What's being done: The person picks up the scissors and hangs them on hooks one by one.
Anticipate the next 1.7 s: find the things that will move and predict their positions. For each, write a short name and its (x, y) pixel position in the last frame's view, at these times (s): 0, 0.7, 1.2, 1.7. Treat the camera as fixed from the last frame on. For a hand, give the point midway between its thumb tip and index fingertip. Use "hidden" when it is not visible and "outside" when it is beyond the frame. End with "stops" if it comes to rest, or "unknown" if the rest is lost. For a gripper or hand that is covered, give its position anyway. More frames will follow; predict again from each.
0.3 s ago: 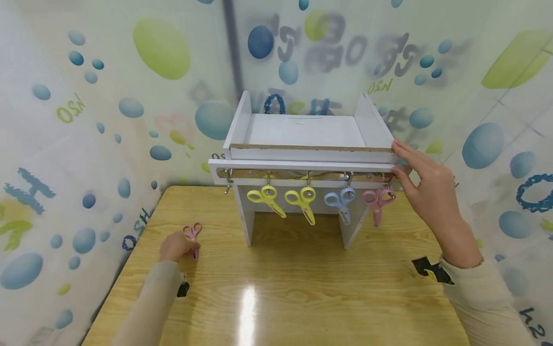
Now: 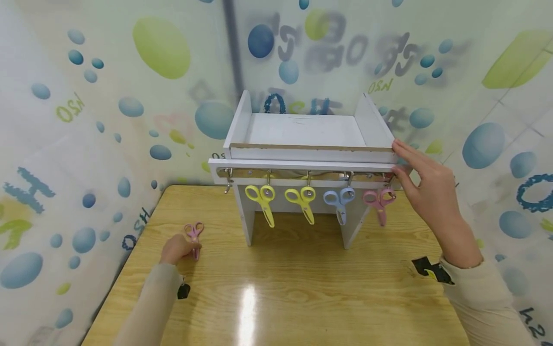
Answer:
pink scissors: (195, 238) (188, 223) (185, 189) (213, 202)
left hand: (190, 250) (187, 235) (186, 204) (204, 219)

